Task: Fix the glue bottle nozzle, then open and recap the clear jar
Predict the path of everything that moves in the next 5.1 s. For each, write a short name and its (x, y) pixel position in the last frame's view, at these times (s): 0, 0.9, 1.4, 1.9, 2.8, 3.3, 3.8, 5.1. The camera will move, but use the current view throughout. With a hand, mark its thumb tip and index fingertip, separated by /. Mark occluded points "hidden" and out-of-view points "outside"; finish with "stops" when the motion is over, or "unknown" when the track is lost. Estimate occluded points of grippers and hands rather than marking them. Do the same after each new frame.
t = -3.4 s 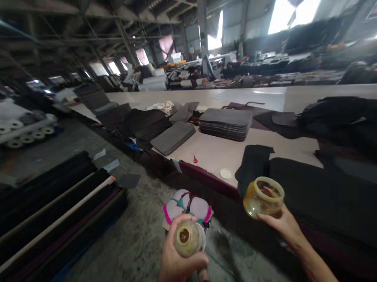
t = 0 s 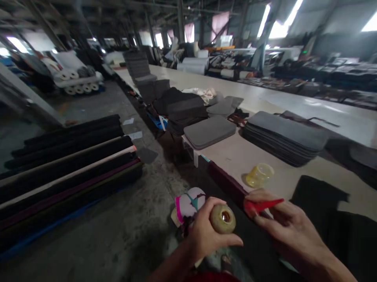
small glue bottle: (223, 219) (286, 273) outside outside (327, 249) (331, 269) outside (346, 276)
red nozzle cap: (263, 206) outside hidden hidden hidden outside hidden outside
left hand: (245, 248)/(226, 208) outside/(295, 262) outside outside outside/(315, 225) (303, 243)/(319, 228) (326, 261)/(322, 236) (325, 257)/(322, 237)
right hand: (256, 216)/(249, 203) outside/(312, 281) outside outside outside unknown

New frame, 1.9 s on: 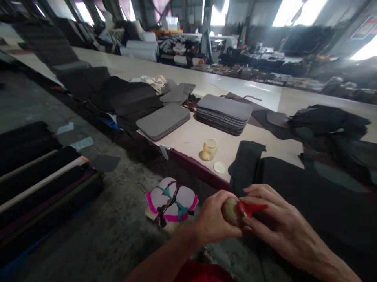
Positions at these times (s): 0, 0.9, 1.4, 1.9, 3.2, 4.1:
small glue bottle: (232, 211) (223, 183) (219, 194) (222, 200) (230, 194) (223, 195)
red nozzle cap: (249, 209) (248, 167) (223, 165) (237, 169) (241, 173) (233, 173)
left hand: (246, 233)/(238, 205) (233, 204)/(221, 171) (196, 184)/(221, 172) (204, 189)/(221, 176) (211, 188)/(226, 177) (206, 186)/(221, 178)
right hand: (246, 217)/(241, 206) (246, 174)/(248, 177) (263, 158)/(234, 144) (233, 187)/(225, 185) unknown

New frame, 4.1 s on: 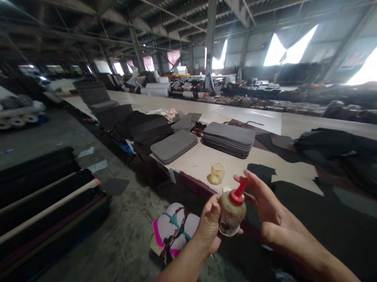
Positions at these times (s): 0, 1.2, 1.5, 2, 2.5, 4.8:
small glue bottle: (232, 214) (235, 217) (238, 220) (238, 218) (240, 222) (198, 279)
red nozzle cap: (239, 193) (243, 196) (251, 201) (252, 201) (250, 206) outside
left hand: (216, 203)/(229, 199) (217, 201)/(237, 200) (220, 205)/(240, 202) (225, 210)/(236, 204) (222, 208)/(242, 208) (188, 252)/(200, 256)

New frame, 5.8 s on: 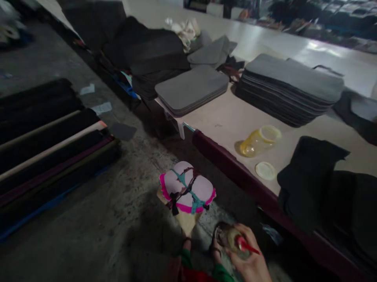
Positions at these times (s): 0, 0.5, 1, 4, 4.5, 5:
small glue bottle: (233, 240) (314, 149) (283, 135) (341, 163) stops
red nozzle cap: (246, 246) (358, 149) (295, 126) outside stops
right hand: (229, 246)/(236, 229) (310, 150)/(326, 141) (271, 137)/(282, 130) unknown

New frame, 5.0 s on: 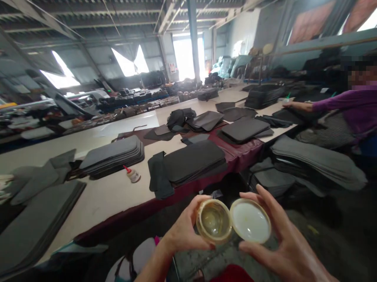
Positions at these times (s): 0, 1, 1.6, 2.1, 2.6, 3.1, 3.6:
clear yellowish jar: (214, 222) (208, 213) (229, 230) (230, 233) (230, 234) (228, 231) (223, 224)
white jar lid: (250, 221) (266, 229) (241, 230) (239, 235) (237, 234) (234, 229) (229, 215)
left hand: (217, 255)/(211, 200) (213, 249)/(199, 195) (230, 261)/(217, 212) (231, 265)/(217, 215) (230, 267)/(218, 215) (232, 265)/(220, 208) (228, 254)/(217, 201)
right hand: (243, 235)/(258, 188) (264, 247)/(259, 204) (238, 259)/(235, 206) (236, 261)/(233, 209) (231, 258)/(231, 210) (227, 248)/(230, 208) (237, 261)/(230, 199)

